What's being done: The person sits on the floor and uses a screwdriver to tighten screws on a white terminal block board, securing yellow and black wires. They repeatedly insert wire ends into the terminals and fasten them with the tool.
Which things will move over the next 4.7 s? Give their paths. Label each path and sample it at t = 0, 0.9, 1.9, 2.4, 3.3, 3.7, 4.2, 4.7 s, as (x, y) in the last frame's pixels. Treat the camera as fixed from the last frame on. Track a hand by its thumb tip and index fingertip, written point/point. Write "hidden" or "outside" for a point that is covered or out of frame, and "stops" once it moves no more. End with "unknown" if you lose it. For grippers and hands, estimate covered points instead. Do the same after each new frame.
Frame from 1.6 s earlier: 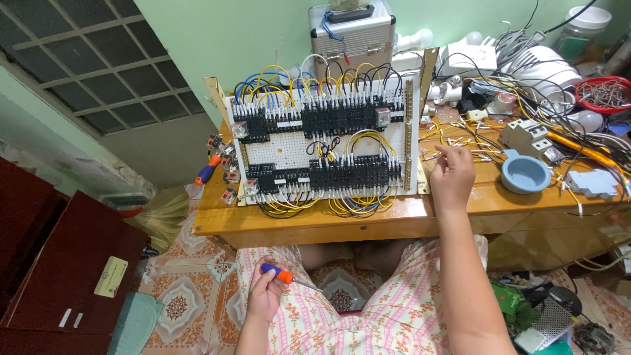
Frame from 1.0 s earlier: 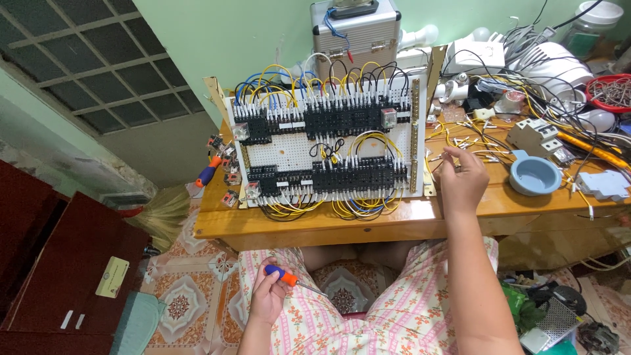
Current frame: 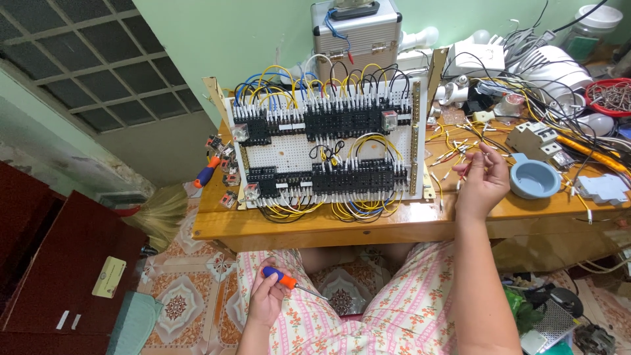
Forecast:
orange and blue screwdriver: (288, 281) (287, 275) (366, 112) (381, 108) (390, 107) (405, 109) (386, 105) (338, 134)
short red wire with white ends: (463, 157) (445, 156) (441, 159) (442, 157) (438, 153) (424, 135) (404, 111) (384, 85)
left hand: (275, 275)/(274, 261) (272, 274)/(264, 259) (363, 131)/(360, 116) (379, 129)/(386, 119) (394, 119)/(407, 103) (433, 120)/(417, 107) (406, 116)/(404, 90) (329, 156)/(322, 141)
right hand: (479, 152)/(480, 146) (459, 155)/(458, 157) (452, 157)/(453, 153) (450, 159)/(452, 154) (447, 147)/(446, 144) (401, 88)/(395, 89) (401, 91)/(390, 91) (399, 90)/(401, 87)

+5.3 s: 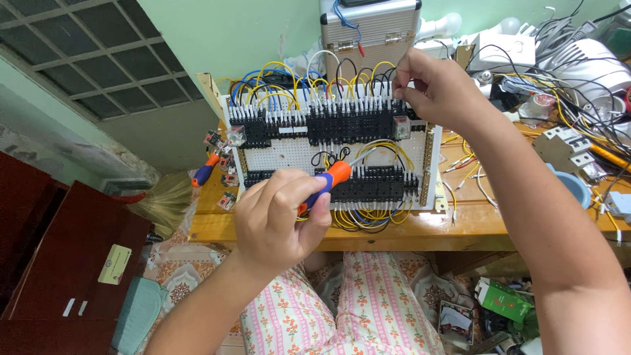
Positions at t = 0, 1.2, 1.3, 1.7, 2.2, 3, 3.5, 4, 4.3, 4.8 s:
orange and blue screwdriver: (336, 175) (401, 127) (400, 126) (419, 132) (409, 114) (408, 106) (407, 101) hidden hidden hidden
left hand: (325, 197)/(318, 184) (400, 130)/(393, 121) (399, 127)/(390, 120) (417, 128)/(455, 113) (421, 138)/(439, 84) (406, 124)/(436, 69) (436, 126)/(429, 80) (401, 120)/(436, 75) (423, 117)/(429, 73) (399, 113)/(431, 85)
right hand: (407, 93)/(407, 85) (398, 96)/(388, 87) (398, 95)/(388, 86) (408, 103)/(390, 92) (402, 106)/(398, 95) (400, 91)/(394, 94) (397, 81)/(414, 81) (402, 93)/(393, 91) (406, 89)/(402, 90) (405, 85)/(398, 84)

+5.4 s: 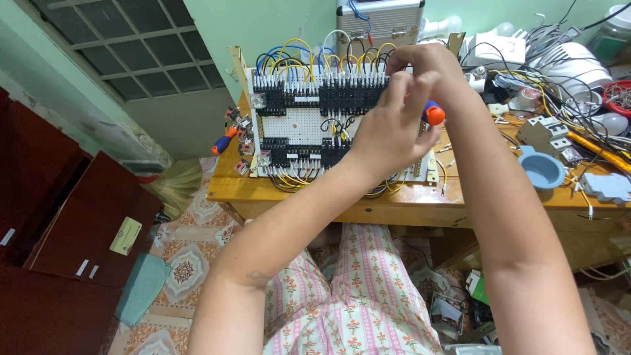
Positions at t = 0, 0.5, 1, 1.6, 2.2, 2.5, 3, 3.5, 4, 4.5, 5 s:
orange and blue screwdriver: (432, 113) hidden hidden hidden hidden hidden hidden hidden hidden (428, 92) (427, 82)
left hand: (435, 128)/(433, 84) (438, 102)/(446, 49) (440, 85)/(417, 58) (439, 85)/(420, 50) (417, 89)/(452, 52) (422, 84)/(447, 52) (418, 78)/(444, 59) (426, 81)/(453, 51) (421, 85)/(456, 63) (441, 102)/(434, 87) (438, 88)/(440, 72)
right hand: (409, 80)/(390, 75) (399, 80)/(390, 73) (414, 70)/(400, 70) (414, 70)/(402, 74) (415, 71)/(406, 74) (433, 99)/(424, 101) (446, 137)/(436, 137) (427, 73)/(416, 76) (428, 66)/(416, 69) (438, 92)/(433, 89) (432, 76)/(442, 50)

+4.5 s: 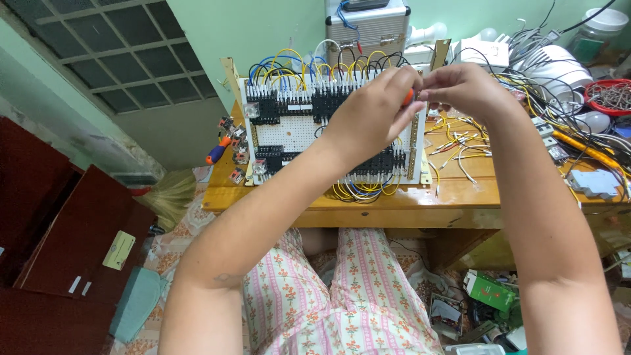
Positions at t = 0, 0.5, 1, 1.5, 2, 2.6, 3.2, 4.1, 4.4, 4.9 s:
orange and blue screwdriver: (408, 97) (406, 87) (393, 82) (406, 91) (417, 92) hidden hidden hidden hidden hidden
short red wire with white ends: hidden (419, 69) (404, 67) (400, 69) (400, 72) stops
left hand: (421, 105)/(413, 92) (417, 92)/(418, 77) (403, 91)/(397, 71) (412, 98)/(411, 82) (417, 96)/(415, 89) (434, 106)/(441, 108) (418, 101)/(423, 99) (437, 121)/(455, 72) (435, 120)/(445, 71) (433, 116)/(439, 75)
right hand: (420, 96)/(414, 94) (413, 81)/(422, 56) (411, 78)/(411, 70) (399, 82)/(404, 77) (408, 86)/(405, 84) (402, 86)/(403, 81) (409, 86)/(404, 79) (410, 89)/(405, 81) (418, 85)/(405, 82) (409, 88)/(402, 84)

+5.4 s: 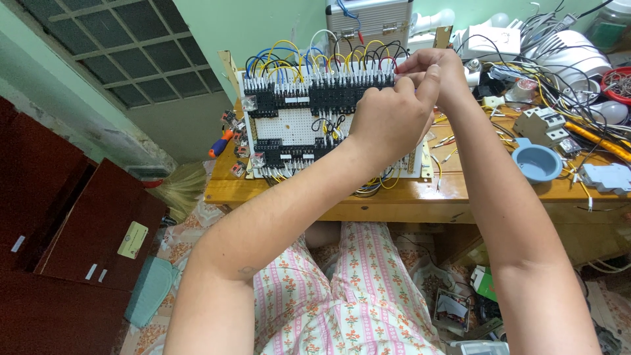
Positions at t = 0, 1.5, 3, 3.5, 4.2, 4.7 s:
orange and blue screwdriver: hidden (378, 84) (376, 86) (387, 91) (389, 93) (394, 92)
left hand: (435, 111)/(433, 67) (379, 93)/(382, 61) (376, 94)/(380, 67) (386, 99)/(390, 73) (382, 106)/(385, 89) (392, 103)/(389, 89)
right hand: (411, 79)/(400, 75) (396, 77)/(402, 78) stops

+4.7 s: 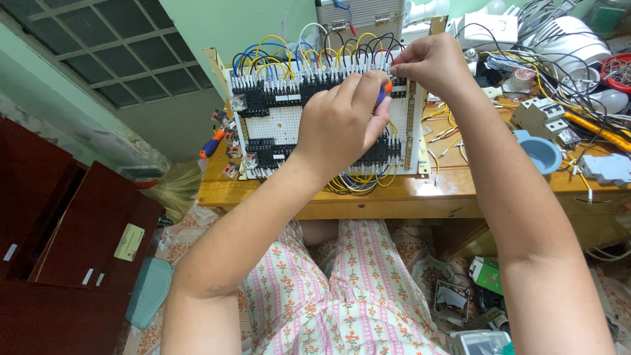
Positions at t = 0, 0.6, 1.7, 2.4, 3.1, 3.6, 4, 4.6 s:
left hand: (386, 99)/(381, 84) (391, 94)/(385, 78) (403, 88)/(408, 83) (407, 106)/(414, 61) (405, 108)/(414, 62) (416, 102)/(394, 71) (412, 100)/(395, 68) (397, 98)/(398, 64)
right hand: (389, 69)/(395, 68) (388, 69)/(394, 67) (401, 69)/(394, 66) (401, 65)/(395, 68) (395, 67)/(396, 71) (402, 70)/(396, 70) (403, 70)/(395, 71) (395, 64)/(397, 72)

